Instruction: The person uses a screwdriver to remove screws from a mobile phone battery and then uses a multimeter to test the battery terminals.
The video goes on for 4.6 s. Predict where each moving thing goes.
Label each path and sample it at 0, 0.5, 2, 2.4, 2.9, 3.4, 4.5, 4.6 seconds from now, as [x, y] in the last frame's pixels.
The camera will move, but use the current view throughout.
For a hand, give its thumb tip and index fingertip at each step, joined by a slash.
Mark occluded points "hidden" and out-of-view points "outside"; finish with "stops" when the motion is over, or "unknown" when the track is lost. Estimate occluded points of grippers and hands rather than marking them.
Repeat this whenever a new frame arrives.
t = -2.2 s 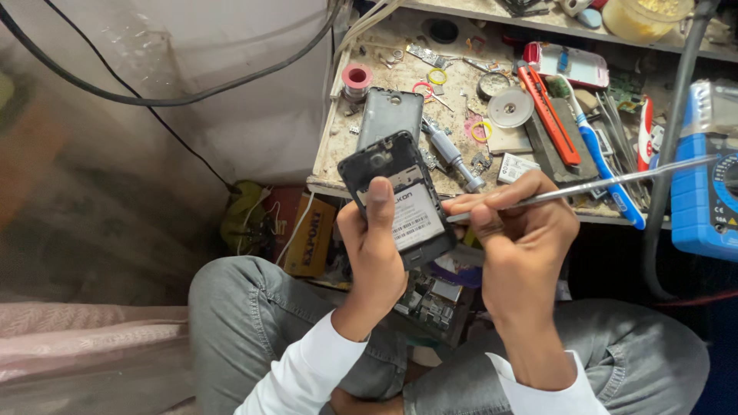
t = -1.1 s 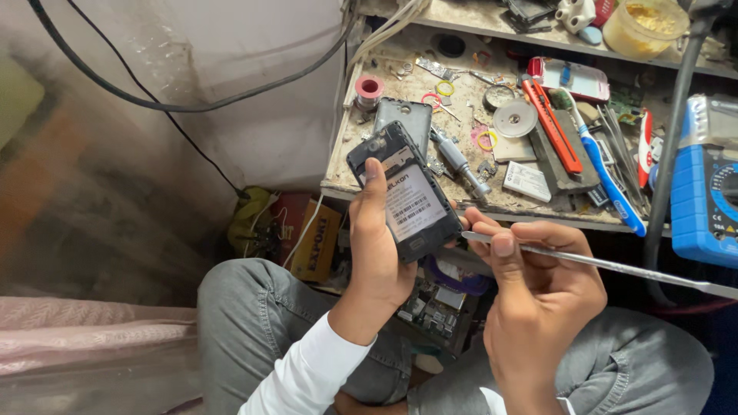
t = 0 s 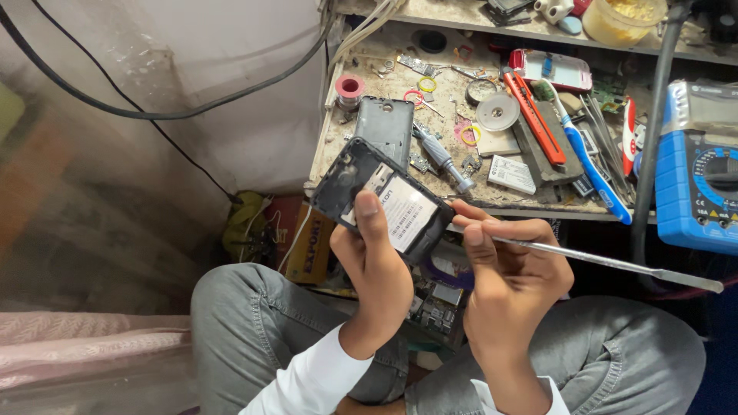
black mobile phone with back removed: [382, 202] [393, 191] [397, 201] [432, 165] [464, 123] [427, 79] [419, 98] [421, 100]
long flat metal pry tool: [586, 257] [591, 241] [654, 222] [530, 117] [481, 101] [472, 153] stops
silver precision screwdriver: [443, 159] [443, 159] [443, 159] [446, 157] [451, 156] [455, 154] [491, 148] [483, 152]
left hand: [366, 202]/[390, 233] [380, 175]/[412, 190] [372, 174]/[429, 168] [437, 144]/[388, 82] [485, 110]/[439, 54] [427, 62]/[386, 9] [420, 87]/[378, 27] [421, 92]/[380, 30]
right hand: [471, 224]/[485, 225] [475, 217]/[491, 221] [579, 221]/[603, 204] [539, 172]/[552, 151] [506, 150]/[515, 148] [453, 173]/[464, 158] [486, 153]/[492, 135] [484, 162]/[491, 148]

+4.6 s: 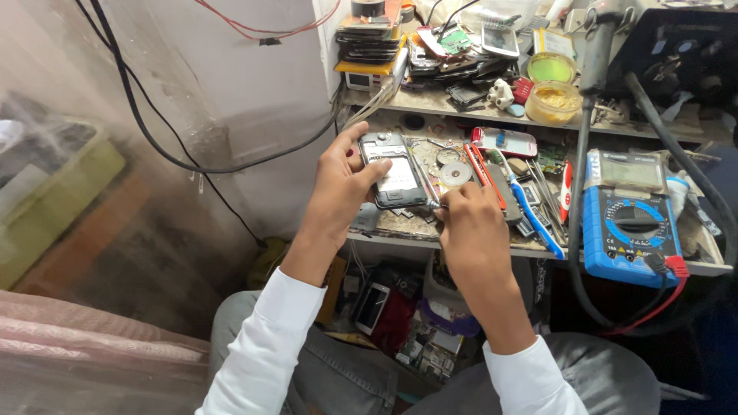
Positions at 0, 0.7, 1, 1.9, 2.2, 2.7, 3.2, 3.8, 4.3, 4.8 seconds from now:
black mobile phone with back removed: [392, 169] [423, 207] [420, 209] [414, 205] stops
silver precision screwdriver: [436, 206] [495, 180] [482, 198] [468, 206] stops
blue and white toothbrush: [524, 203] [524, 203] [524, 203] [524, 203] [524, 203] [524, 203] [534, 177] [460, 205] [478, 201] [476, 218]
left hand: [387, 164]/[365, 125] [431, 201]/[413, 169] [427, 196]/[404, 182] [442, 346]/[443, 345] [436, 347]/[442, 346] [430, 347]/[437, 345] [423, 324]/[418, 316] [406, 244]/[407, 229] [406, 243]/[406, 231] [406, 245]/[406, 235]
right hand: [441, 215]/[446, 205] [507, 198]/[511, 192] [489, 214]/[496, 208] [531, 165]/[533, 155] [538, 198]/[540, 187] [545, 181]/[549, 175] [538, 187]/[546, 182] [471, 220]/[458, 202] [482, 213]/[475, 198] [495, 232]/[474, 211]

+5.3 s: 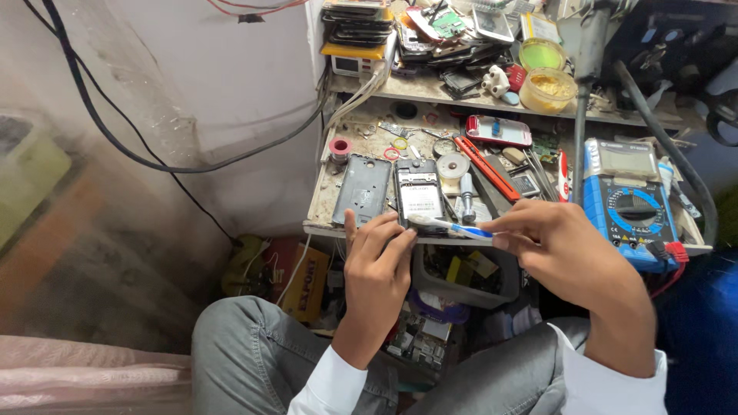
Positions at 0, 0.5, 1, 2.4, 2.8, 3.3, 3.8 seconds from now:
blue and white toothbrush: [479, 233] [474, 238] [497, 233] [558, 171] [532, 191] stops
left hand: [405, 242]/[411, 232] [402, 240]/[405, 236] [395, 244]/[408, 228] [410, 252]/[417, 246] [476, 318]/[421, 319] [522, 345]/[490, 351] outside
right hand: [510, 245]/[488, 229] [509, 251]/[480, 231] [536, 251]/[506, 228] [558, 181]/[567, 165] [670, 207]/[678, 201] [629, 381]/[620, 380] [651, 385]/[630, 389]

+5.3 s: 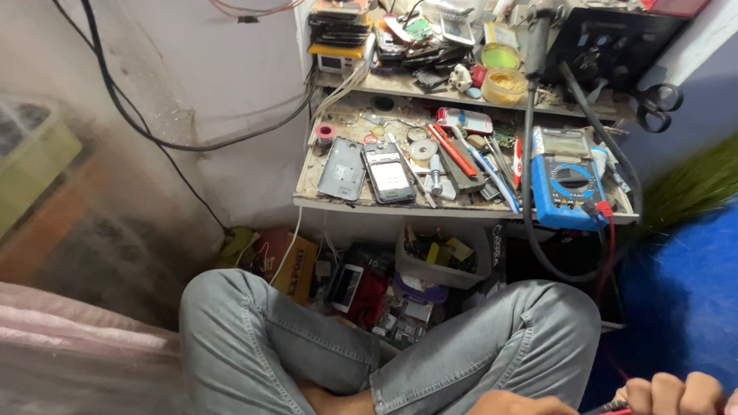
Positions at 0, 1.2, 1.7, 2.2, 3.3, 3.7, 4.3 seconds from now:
red multimeter probe: [617, 412] [334, 142] [342, 164] [346, 169] stops
black multimeter probe: [608, 406] [427, 145] [416, 149] [411, 157] [405, 156] stops
left hand: outside [341, 139]/[341, 132] [358, 161]/[346, 154] [355, 169]/[349, 154] stops
right hand: [723, 400]/[696, 409] [418, 142]/[426, 140] [411, 143]/[417, 146] [404, 151]/[411, 151] [395, 155]/[401, 152] stops

